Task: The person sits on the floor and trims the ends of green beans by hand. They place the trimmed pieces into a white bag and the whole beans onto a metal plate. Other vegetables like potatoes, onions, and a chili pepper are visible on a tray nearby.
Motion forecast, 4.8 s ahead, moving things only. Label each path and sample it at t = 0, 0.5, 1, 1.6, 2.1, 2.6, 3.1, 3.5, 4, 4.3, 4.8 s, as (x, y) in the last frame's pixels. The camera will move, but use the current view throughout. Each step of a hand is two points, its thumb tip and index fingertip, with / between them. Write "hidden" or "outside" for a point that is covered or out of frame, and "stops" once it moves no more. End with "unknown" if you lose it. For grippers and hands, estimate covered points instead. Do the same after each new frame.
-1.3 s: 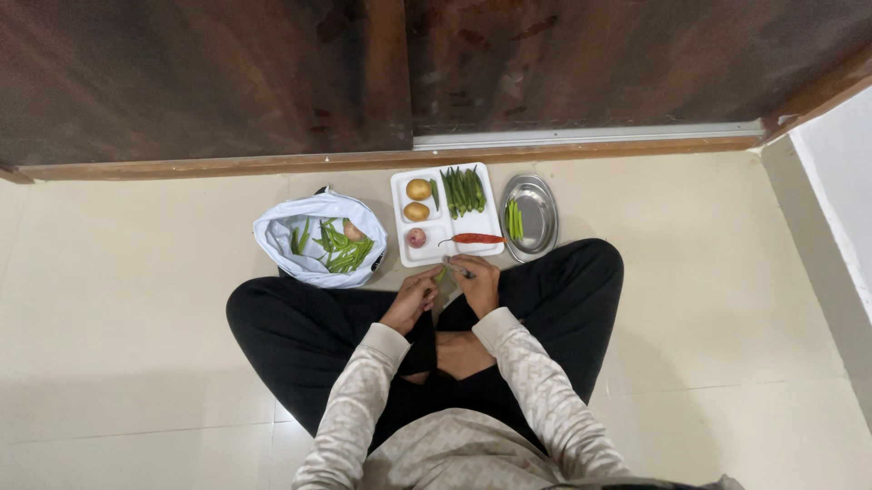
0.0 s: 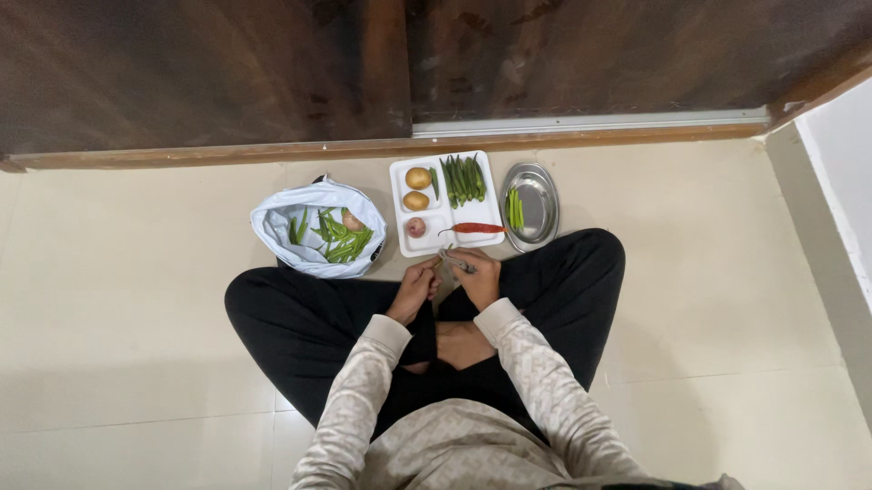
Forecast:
small grey cloth: (451, 267) (451, 272) (469, 262) (463, 269) (458, 275) (471, 263) (569, 200) (465, 268) (458, 276) (451, 280) (446, 284)
green bean: (441, 256) (437, 268) (451, 251) (516, 209) hidden hidden hidden hidden hidden hidden hidden
green bean: hidden hidden hidden hidden hidden hidden (333, 243) (414, 258) (438, 274) (440, 271) (447, 265)
left hand: (431, 273)/(444, 257) (433, 272)/(444, 266) (435, 270)/(451, 251) (521, 218)/(517, 217) (344, 233)/(348, 235) (341, 261)/(343, 255) (345, 244)/(334, 243) (421, 266)/(423, 253) (431, 273)/(439, 274) (434, 277)/(444, 268) (432, 273)/(446, 262)
right hand: (453, 266)/(452, 250) (452, 270)/(449, 256) (464, 262)/(465, 252) (458, 265)/(460, 258) (456, 278)/(457, 265) (467, 262)/(469, 251) (576, 193)/(582, 183) (464, 269)/(465, 256) (459, 276)/(455, 260) (457, 277)/(452, 261) (452, 286)/(444, 276)

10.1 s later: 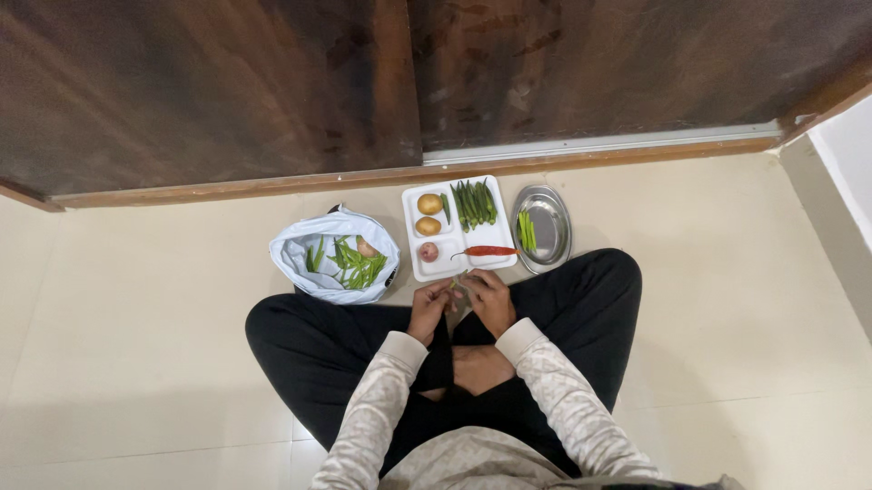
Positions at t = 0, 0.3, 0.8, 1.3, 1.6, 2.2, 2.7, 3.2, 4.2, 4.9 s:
green bean: (455, 283) (455, 285) (449, 286) (456, 285) (453, 285) (453, 284) (478, 261) (501, 240) (534, 228) (534, 228)
left hand: (447, 294)/(456, 280) (446, 293)/(457, 284) (446, 293)/(455, 279) (448, 292)/(456, 284) (450, 294)/(458, 283) (447, 292)/(455, 282) (446, 289)/(454, 284) (489, 239)/(493, 238) (345, 258)/(347, 257) (354, 276)/(344, 267)

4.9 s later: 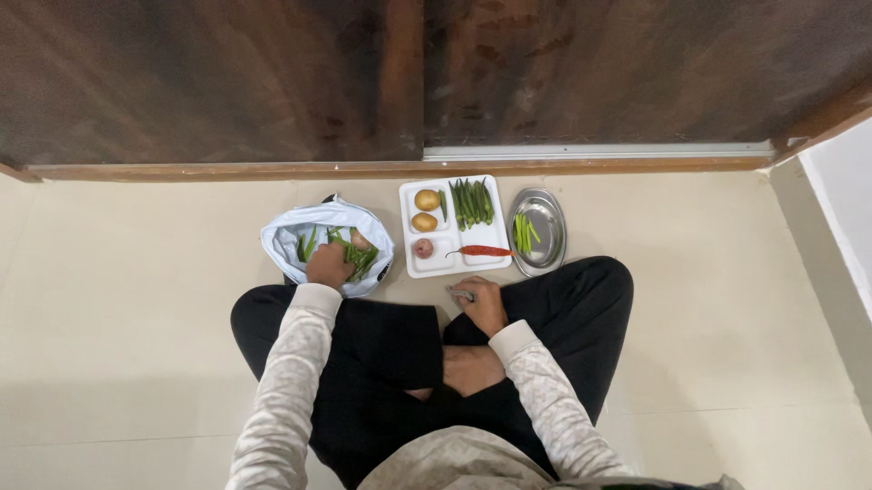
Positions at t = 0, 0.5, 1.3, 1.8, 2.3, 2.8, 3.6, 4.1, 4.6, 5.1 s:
green bean: hidden hidden (378, 272) (454, 276) (453, 275) (446, 278) (447, 284) (452, 281) stops
left hand: (351, 266)/(341, 256) (351, 268)/(348, 259) (386, 272)/(391, 272) (449, 291)/(457, 279) (445, 293)/(453, 283) (444, 289)/(449, 277) (447, 293)/(457, 276) stops
right hand: (459, 298)/(453, 286) (461, 296)/(454, 285) (469, 286)/(467, 270) (466, 291)/(463, 275) (464, 292)/(459, 278) (461, 291)/(458, 276) (459, 292)/(457, 280) (462, 291)/(459, 276) (470, 284)/(468, 269) (469, 291)/(466, 276)

